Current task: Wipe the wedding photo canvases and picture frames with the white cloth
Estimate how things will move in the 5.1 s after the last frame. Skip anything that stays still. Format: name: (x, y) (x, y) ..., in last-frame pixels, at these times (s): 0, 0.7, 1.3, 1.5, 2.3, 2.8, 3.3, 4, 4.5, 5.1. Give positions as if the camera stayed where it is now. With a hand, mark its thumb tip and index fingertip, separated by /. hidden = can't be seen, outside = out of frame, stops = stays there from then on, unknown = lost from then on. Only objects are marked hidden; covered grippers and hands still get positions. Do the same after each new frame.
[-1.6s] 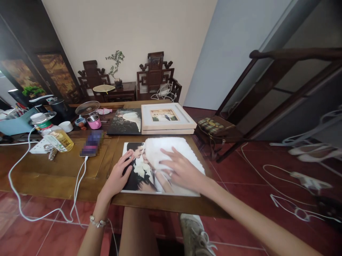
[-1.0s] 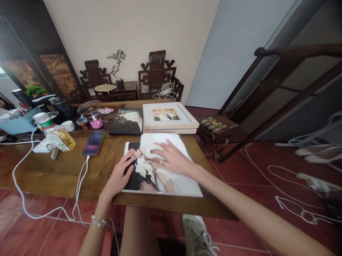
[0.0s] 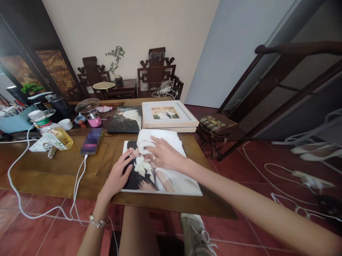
white fluffy cloth: (160, 142) (162, 154) (158, 186) (165, 161) (175, 144) (185, 171) (177, 143) (184, 165) (179, 161) (166, 142)
right hand: (152, 157)/(146, 156) (155, 169)/(146, 167) (159, 227)/(144, 224) (161, 180)/(151, 178) (167, 150)/(162, 147) (182, 196)/(173, 199) (171, 154)/(166, 153) (182, 184)/(177, 185) (175, 180)/(167, 180) (159, 152)/(152, 151)

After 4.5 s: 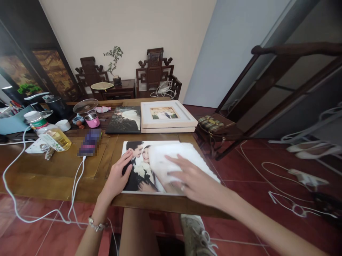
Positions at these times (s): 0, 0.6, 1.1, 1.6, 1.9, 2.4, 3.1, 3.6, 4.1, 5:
white fluffy cloth: (178, 161) (165, 142) (168, 189) (159, 142) (165, 185) (161, 144) (172, 157) (143, 142) (183, 154) (183, 156)
right hand: (175, 181)/(166, 181) (158, 152)/(151, 152) (168, 228)/(157, 228) (152, 156)/(146, 158) (166, 224)/(153, 221) (152, 157)/(146, 156) (166, 170)/(159, 168) (134, 149)/(133, 151) (181, 167)/(175, 166) (178, 170)/(172, 169)

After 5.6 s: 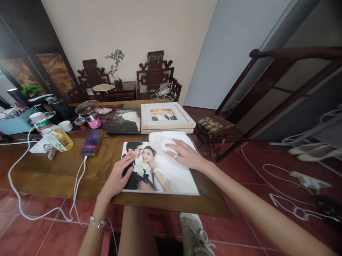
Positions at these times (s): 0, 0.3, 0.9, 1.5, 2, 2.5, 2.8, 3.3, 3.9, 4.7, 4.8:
white fluffy cloth: (172, 143) (178, 161) (168, 143) (169, 173) (162, 162) (157, 147) (158, 152) (158, 163) (159, 178) (149, 171) (150, 183)
left hand: (133, 167)/(138, 157) (133, 167)/(138, 157) (133, 167)/(138, 157) (131, 166)/(135, 154) (131, 166)/(135, 154) (131, 166)/(135, 154) (131, 166)/(135, 154) (131, 165)/(135, 153) (131, 165)/(135, 153) (120, 159)/(125, 147) (121, 160)/(126, 147)
right hand: (166, 152)/(162, 149) (172, 178)/(166, 178) (162, 153)/(156, 151) (167, 196)/(158, 195) (156, 183)/(146, 180) (149, 158)/(144, 157) (149, 166)/(143, 164) (151, 181)/(142, 178) (153, 206)/(143, 202) (142, 200)/(135, 198) (147, 220)/(139, 216)

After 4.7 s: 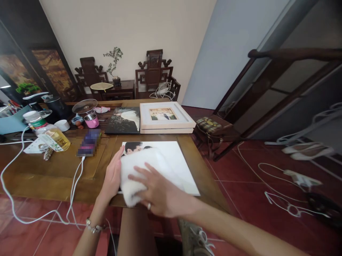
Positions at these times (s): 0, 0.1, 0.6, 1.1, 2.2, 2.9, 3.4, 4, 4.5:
white fluffy cloth: (149, 172) (150, 184) (181, 157) (138, 143) (173, 141) (177, 171) (175, 158) (163, 147) (170, 190)
left hand: (119, 160)/(124, 147) (121, 160)/(126, 148) (131, 166)/(136, 155) stops
right hand: (142, 202)/(134, 200) (148, 223)/(139, 219) (173, 169)/(169, 167) (129, 148)/(129, 152) (166, 147)/(163, 144) (175, 190)/(168, 190) (170, 171)/(165, 168) (156, 154)/(152, 151) (167, 221)/(157, 219)

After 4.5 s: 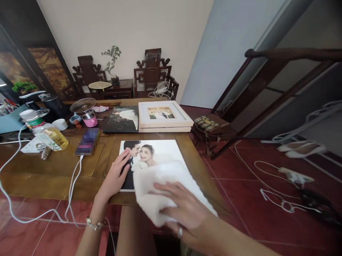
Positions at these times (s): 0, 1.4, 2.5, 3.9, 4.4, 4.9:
white fluffy cloth: (168, 187) (161, 143) (148, 178) (183, 171) (171, 143) (185, 176)
left hand: (129, 165)/(133, 153) (129, 165)/(133, 152) (117, 159)/(124, 146) (130, 165)/(134, 154) stops
right hand: (165, 217)/(155, 215) (151, 152)/(148, 152) (142, 211)/(132, 207) (179, 191)/(176, 193) (166, 150)/(164, 150) (185, 197)/(181, 199)

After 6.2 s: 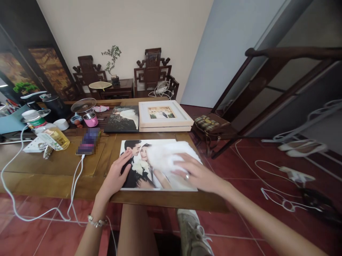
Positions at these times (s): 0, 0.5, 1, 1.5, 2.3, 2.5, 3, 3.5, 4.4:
white fluffy cloth: (176, 159) (178, 161) (165, 148) (167, 178) (163, 174) (162, 175) (160, 149) (180, 159) (171, 145)
right hand: (172, 171)/(168, 170) (172, 177)/(167, 175) (160, 158)/(156, 154) (161, 196)/(152, 195) (159, 196)/(151, 195) (163, 198)/(157, 197) (149, 162)/(145, 161) (172, 169)/(167, 166) (159, 151)/(156, 151)

